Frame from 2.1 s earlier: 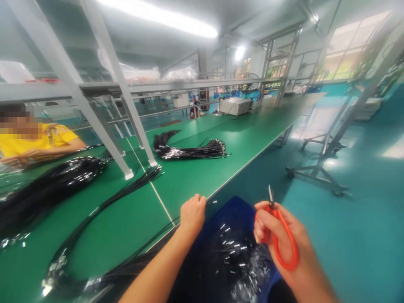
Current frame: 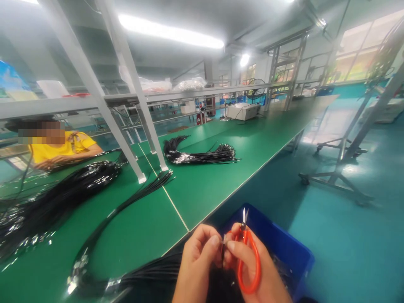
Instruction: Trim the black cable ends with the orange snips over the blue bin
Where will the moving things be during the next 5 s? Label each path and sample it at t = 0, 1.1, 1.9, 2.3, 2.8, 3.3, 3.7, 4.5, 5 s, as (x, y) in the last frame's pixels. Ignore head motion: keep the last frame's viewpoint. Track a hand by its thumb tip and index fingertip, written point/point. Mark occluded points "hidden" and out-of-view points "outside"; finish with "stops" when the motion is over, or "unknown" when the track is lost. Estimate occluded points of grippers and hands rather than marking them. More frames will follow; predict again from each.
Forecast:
orange-handled snips: (247, 252) (243, 245) (241, 242) (243, 248) (229, 248) (224, 261) (225, 260) (229, 262) (233, 262)
black cable: (223, 248) (213, 234) (217, 237) (218, 236) (214, 237) (205, 233) (209, 233) (212, 235) (214, 233)
left hand: (223, 234)/(221, 243) (209, 235)/(218, 226) (221, 245)/(221, 251) (222, 241)/(217, 248) (214, 238)/(211, 245) (209, 234)/(206, 236) (214, 234)/(210, 237) (217, 236)/(213, 241) (215, 235)/(215, 239)
right hand: (227, 238)/(231, 234) (226, 233)/(229, 226) (221, 229)/(227, 225) (226, 233)/(227, 227) (229, 241)/(219, 242) (203, 262)/(208, 270) (200, 250)/(206, 267) (205, 262)/(217, 272) (216, 267)/(224, 265)

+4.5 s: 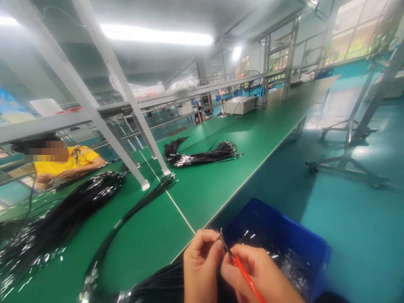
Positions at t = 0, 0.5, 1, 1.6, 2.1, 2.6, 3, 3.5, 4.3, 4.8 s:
orange-handled snips: (240, 265) (245, 265) (256, 253) (270, 252) (271, 256) (270, 252) (254, 252) (266, 264) (256, 263) (273, 244)
black cable: (219, 238) (222, 235) (234, 244) (240, 244) (242, 246) (243, 243) (244, 245) (230, 237) (230, 245) (227, 239)
left hand: (225, 239)/(221, 243) (223, 237)/(223, 241) (234, 245)/(236, 257) (235, 247)/(240, 254) (244, 249)/(240, 260) (244, 248)/(238, 257) (240, 248)/(243, 259) (230, 240)/(231, 249) (230, 247)/(229, 254) (228, 243)/(230, 248)
right hand: (215, 268)/(229, 276) (227, 271)/(234, 268) (232, 231)/(238, 231) (247, 239)/(250, 232) (244, 237)/(249, 232) (243, 233)/(249, 228) (253, 240)/(240, 231) (246, 273)/(238, 256) (242, 275)/(239, 280) (248, 244)/(247, 233)

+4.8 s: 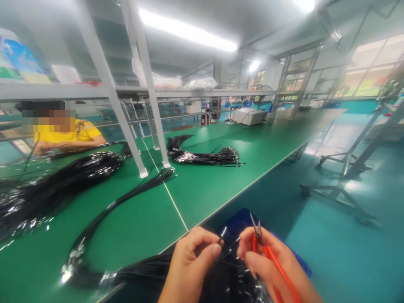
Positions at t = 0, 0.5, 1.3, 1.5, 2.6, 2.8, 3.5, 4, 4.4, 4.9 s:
orange-handled snips: (266, 252) (244, 250) (245, 251) (246, 251) (243, 251) (241, 251) (250, 267) (237, 265) (239, 278) (273, 250)
black cable: (220, 241) (225, 246) (224, 245) (225, 245) (219, 245) (217, 246) (212, 239) (213, 243) (210, 238) (179, 239)
left hand: (220, 244)/(221, 250) (222, 246)/(227, 256) (220, 244)/(225, 257) (221, 245)/(227, 258) (222, 247)/(219, 257) (221, 248)/(217, 257) (214, 241)/(214, 250) (215, 244)/(214, 254) (213, 240)/(211, 249) (216, 247)/(226, 251)
right hand: (243, 249)/(241, 238) (233, 241)/(232, 230) (230, 241)/(231, 231) (230, 236)/(231, 233) (224, 241)/(225, 231) (219, 242)/(223, 233) (238, 266)/(223, 267) (226, 267)/(216, 276) (227, 301)/(220, 290) (258, 239)/(250, 239)

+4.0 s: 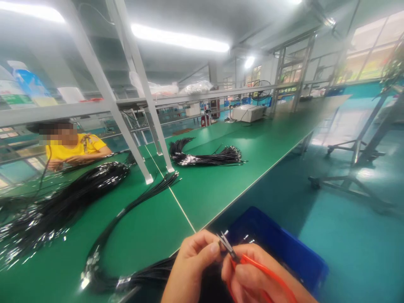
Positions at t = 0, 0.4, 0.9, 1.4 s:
orange-handled snips: (245, 262) (248, 275) (280, 246) (304, 233)
black cable: (220, 242) (217, 238) (186, 240) hidden
left hand: (222, 243)/(222, 253) (220, 240)/(219, 249) (224, 246)/(234, 249) (212, 244)/(214, 235)
right hand: (234, 264)/(225, 274) (236, 298)/(231, 288) (264, 236)/(256, 236) (292, 221)/(284, 221)

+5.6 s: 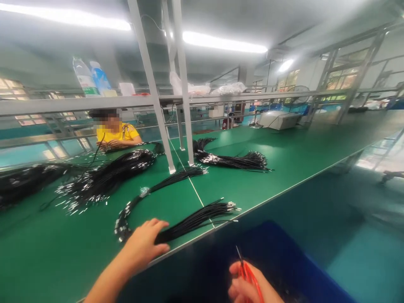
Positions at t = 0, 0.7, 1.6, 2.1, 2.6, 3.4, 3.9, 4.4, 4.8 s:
orange-handled snips: (246, 271) (213, 238) (226, 237) (225, 227) (274, 254) (308, 296) (303, 293) (294, 287) (289, 287)
tied bundle of black cables: (124, 232) (138, 229) (139, 231) (138, 233) (141, 230) stops
black cable: hidden hidden hidden hidden (231, 235) (264, 271) (263, 277) (258, 272) (256, 273)
left hand: (163, 241)/(168, 223) (202, 219)/(200, 216) (195, 223)/(193, 228) (200, 217)/(196, 213) (224, 238)/(227, 241) (255, 270)/(257, 277) (256, 276)/(265, 286) (256, 275)/(258, 284) (257, 275)/(252, 280)
right hand: (231, 274)/(232, 267) (215, 236)/(204, 222) (224, 238)/(217, 224) (221, 225)/(216, 213) (259, 234)/(259, 231) (271, 282)/(276, 258) (269, 267)/(276, 257) (262, 259)/(272, 251) (263, 262)/(267, 256)

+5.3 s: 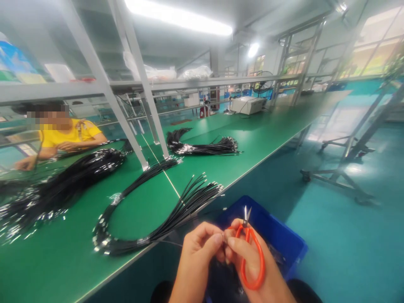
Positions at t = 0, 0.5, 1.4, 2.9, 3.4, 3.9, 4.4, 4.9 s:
orange-handled snips: (249, 244) (246, 239) (240, 236) (227, 260) (227, 255) (237, 256) (232, 257) (246, 250)
black cable: (223, 239) (217, 232) (216, 234) (208, 230) (213, 230) (212, 230) (216, 234) (219, 229)
left hand: (224, 233)/(224, 243) (212, 228)/(215, 226) (222, 242)/(216, 247) (211, 233)/(213, 236) (216, 234)/(217, 238) (214, 233)/(216, 235) (217, 236)/(219, 240) (219, 232)/(221, 237)
right hand: (229, 234)/(232, 227) (229, 231)/(231, 223) (221, 221)/(226, 214) (207, 258)/(211, 266) (208, 258)/(215, 262) (212, 254)/(220, 262) (213, 256)/(221, 265) (225, 247)/(232, 242)

